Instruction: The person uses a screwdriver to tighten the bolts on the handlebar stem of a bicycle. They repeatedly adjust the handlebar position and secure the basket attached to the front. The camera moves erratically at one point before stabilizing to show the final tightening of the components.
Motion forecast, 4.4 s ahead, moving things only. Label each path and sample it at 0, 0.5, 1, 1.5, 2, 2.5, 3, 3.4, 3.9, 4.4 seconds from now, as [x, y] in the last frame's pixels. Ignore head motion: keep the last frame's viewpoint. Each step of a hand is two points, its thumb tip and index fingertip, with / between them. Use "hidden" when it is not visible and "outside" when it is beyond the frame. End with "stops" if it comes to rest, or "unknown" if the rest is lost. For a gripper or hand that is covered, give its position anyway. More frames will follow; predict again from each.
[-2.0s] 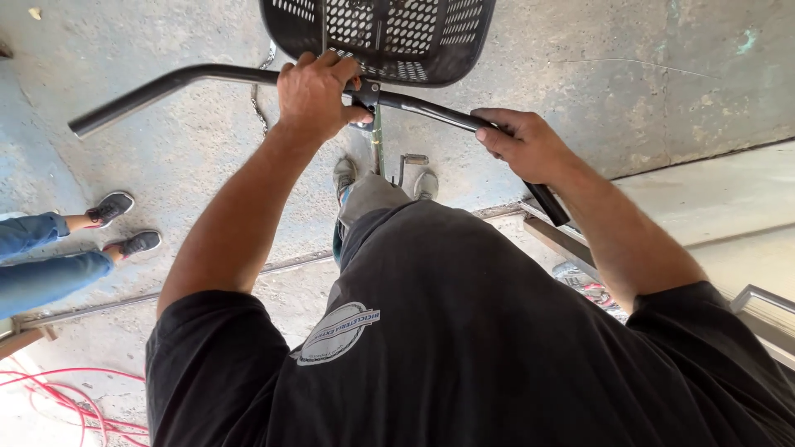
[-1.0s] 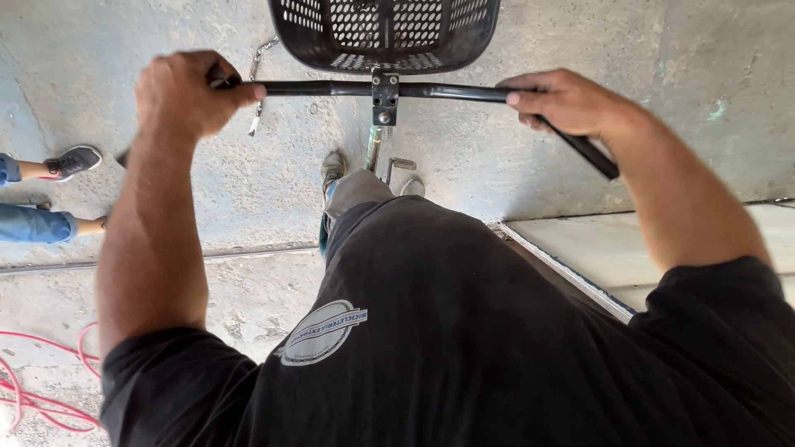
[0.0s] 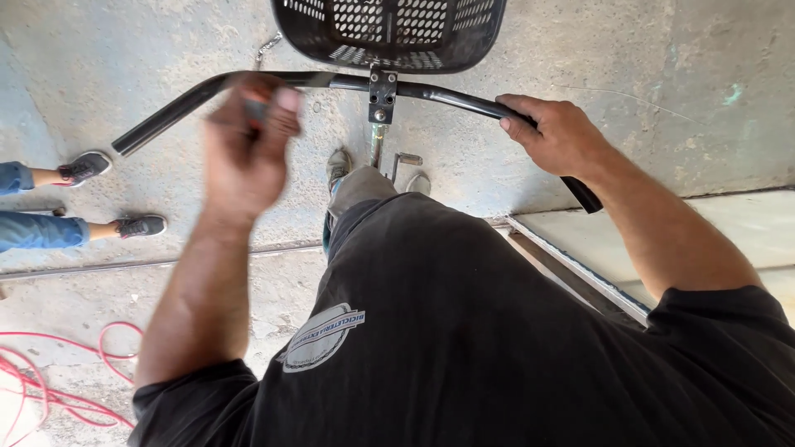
orange-handled hex screwdriver: [257, 104] [311, 102] [342, 101] [375, 99] [344, 91] [359, 84] [349, 93] [353, 39] [345, 119] [342, 58]
green bicycle with black basket: [378, 137] [388, 140] [394, 144] [394, 144] [393, 144] [394, 144] [392, 146] [397, 142] [392, 146] [390, 144]
left hand: [293, 93]/[284, 103] [335, 96]/[322, 120] [335, 127]/[361, 97] [369, 118]/[348, 72] [328, 130]/[325, 83] [361, 109]/[329, 50] [365, 92]/[353, 85] [389, 106]/[381, 67] [346, 88]/[358, 74] [364, 90]/[375, 83]
right hand: [504, 121]/[501, 97] [495, 126]/[489, 109] [494, 129]/[488, 103] [494, 130]/[488, 104] [496, 129]/[491, 103] [495, 131]/[488, 108] [498, 129]/[493, 102] stops

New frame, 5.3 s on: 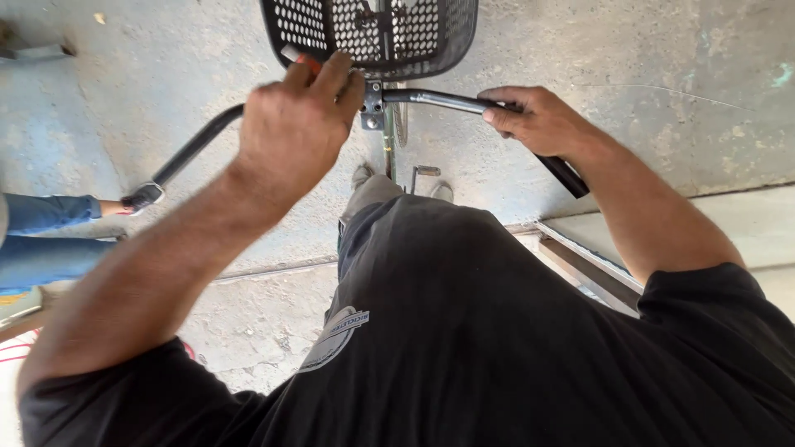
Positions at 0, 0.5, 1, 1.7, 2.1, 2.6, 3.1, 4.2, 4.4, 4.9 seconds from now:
orange-handled hex screwdriver: [308, 63] [361, 113] [304, 54] [338, 107] [326, 70] [308, 82] [306, 101] [280, 118] [282, 113] [345, 111]
green bicycle with black basket: [388, 143] [387, 146] [386, 143] [384, 143] [384, 143] [398, 135] [421, 139] stops
left hand: [339, 95]/[352, 81] [343, 89]/[344, 80] [314, 92]/[339, 84] [366, 121]/[356, 67] [355, 100]/[336, 107] [310, 106]/[283, 64] [303, 128]/[307, 92] [271, 94]/[262, 80] [269, 79]/[280, 82] [354, 178]/[346, 153]
right hand: [490, 119]/[482, 100] [486, 118]/[478, 104] [488, 113]/[480, 104] [492, 114]/[485, 103] [487, 115]/[479, 106] [481, 120]/[464, 113] [466, 125]/[451, 118] [468, 123]/[451, 118] stops

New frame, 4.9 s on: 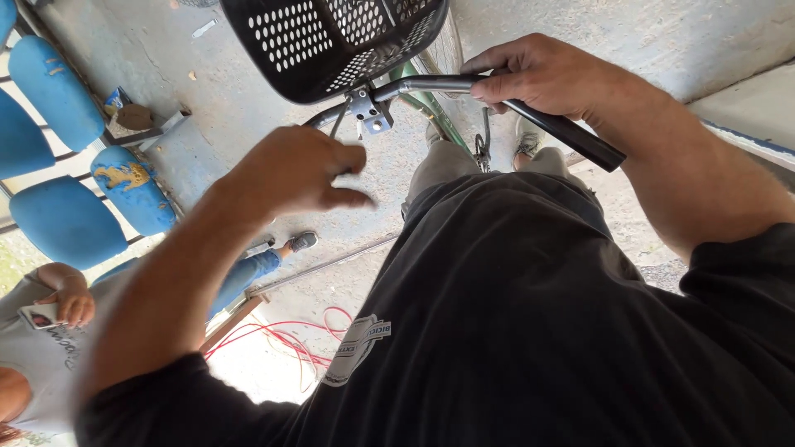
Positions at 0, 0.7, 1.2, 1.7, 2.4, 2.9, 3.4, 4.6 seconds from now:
orange-handled hex screwdriver: [334, 132] [266, 169] [343, 149] [297, 189] [434, 141] [326, 140] [338, 130] [346, 130]
green bicycle with black basket: [435, 114] [421, 115] [417, 118] stops
left hand: [363, 197]/[353, 169] [258, 141]/[263, 168] [348, 191]/[348, 184] [300, 192]/[322, 213] [469, 160]/[457, 139] [374, 134]/[373, 134] [385, 123]/[379, 124] [393, 121]/[381, 118]
right hand: [477, 91]/[458, 84] [480, 96]/[462, 83] [487, 88]/[469, 80] [501, 47]/[464, 72] [480, 75]/[432, 113] [521, 47]/[482, 78] [534, 92]/[519, 100] [542, 98]/[529, 108]

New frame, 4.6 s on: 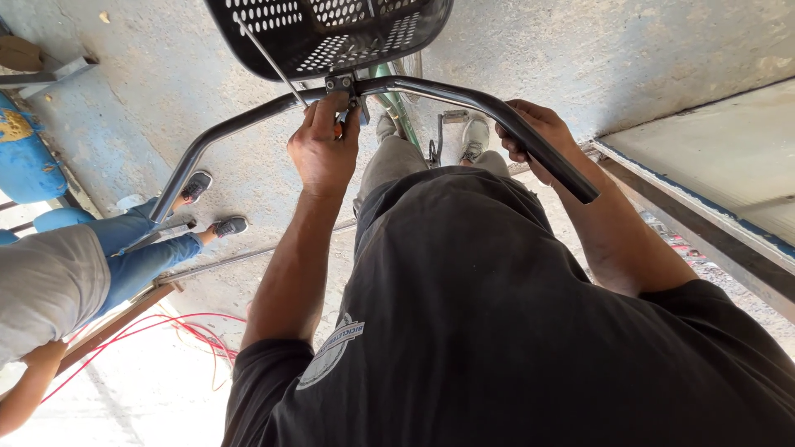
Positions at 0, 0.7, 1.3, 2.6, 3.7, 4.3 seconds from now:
orange-handled hex screwdriver: [308, 109] [315, 108] [312, 106] [298, 129] [298, 119] [294, 109]
green bicycle with black basket: [397, 115] [397, 115] [397, 115] [397, 115] [385, 120] [375, 118]
left hand: [359, 108]/[349, 102] [365, 113]/[351, 101] [347, 116]/[348, 107] [334, 120]/[335, 119] [337, 116]/[331, 100] [335, 102]/[331, 101]
right hand: [507, 107]/[494, 115] [492, 113]/[485, 117] [453, 118]/[443, 123] [540, 141]/[511, 107] [504, 157]/[495, 108] [510, 140]/[500, 95]

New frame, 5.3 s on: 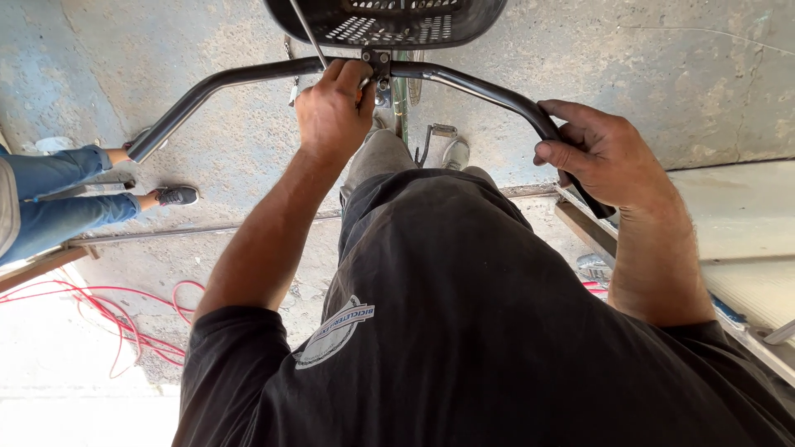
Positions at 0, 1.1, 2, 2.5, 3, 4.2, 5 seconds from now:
black handlebar: [376, 68] [377, 64] [371, 74] [379, 65] [387, 69] [357, 54] [373, 60]
orange-handled hex screwdriver: [329, 72] [325, 62] [310, 66] [317, 136] [315, 94] [315, 115] [263, 141]
green bicycle with black basket: [400, 106] [402, 98] [402, 105] [413, 110] [425, 114] [379, 18] [383, 20]
left hand: [372, 81]/[368, 73] [371, 86]/[368, 76] [349, 89]/[350, 87] [312, 100]/[316, 151] [340, 79]/[347, 97] [313, 115]/[324, 121] [287, 131]/[319, 132]
right hand: [543, 149]/[538, 108] [543, 143]/[537, 100] [541, 136]/[532, 94] [550, 138]/[543, 94] [512, 156]/[531, 106] [331, 93]/[338, 78] [362, 88]/[331, 56]

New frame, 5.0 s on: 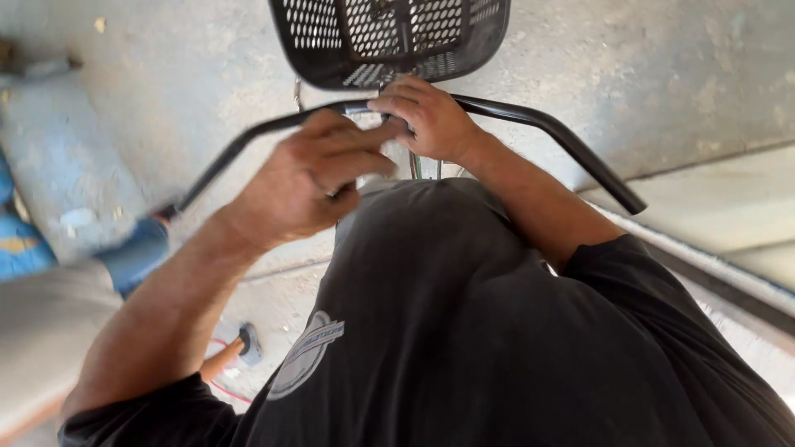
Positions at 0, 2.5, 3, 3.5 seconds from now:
black handlebar: [397, 104] [228, 135] [395, 96] [369, 85]
orange-handled hex screwdriver: [338, 186] hidden [374, 144] hidden
green bicycle with black basket: [404, 68] [375, 177] [388, 110] [394, 69]
left hand: [356, 175]/[391, 172] [405, 108]/[405, 103] [384, 132]/[391, 125] [366, 130]/[364, 107]

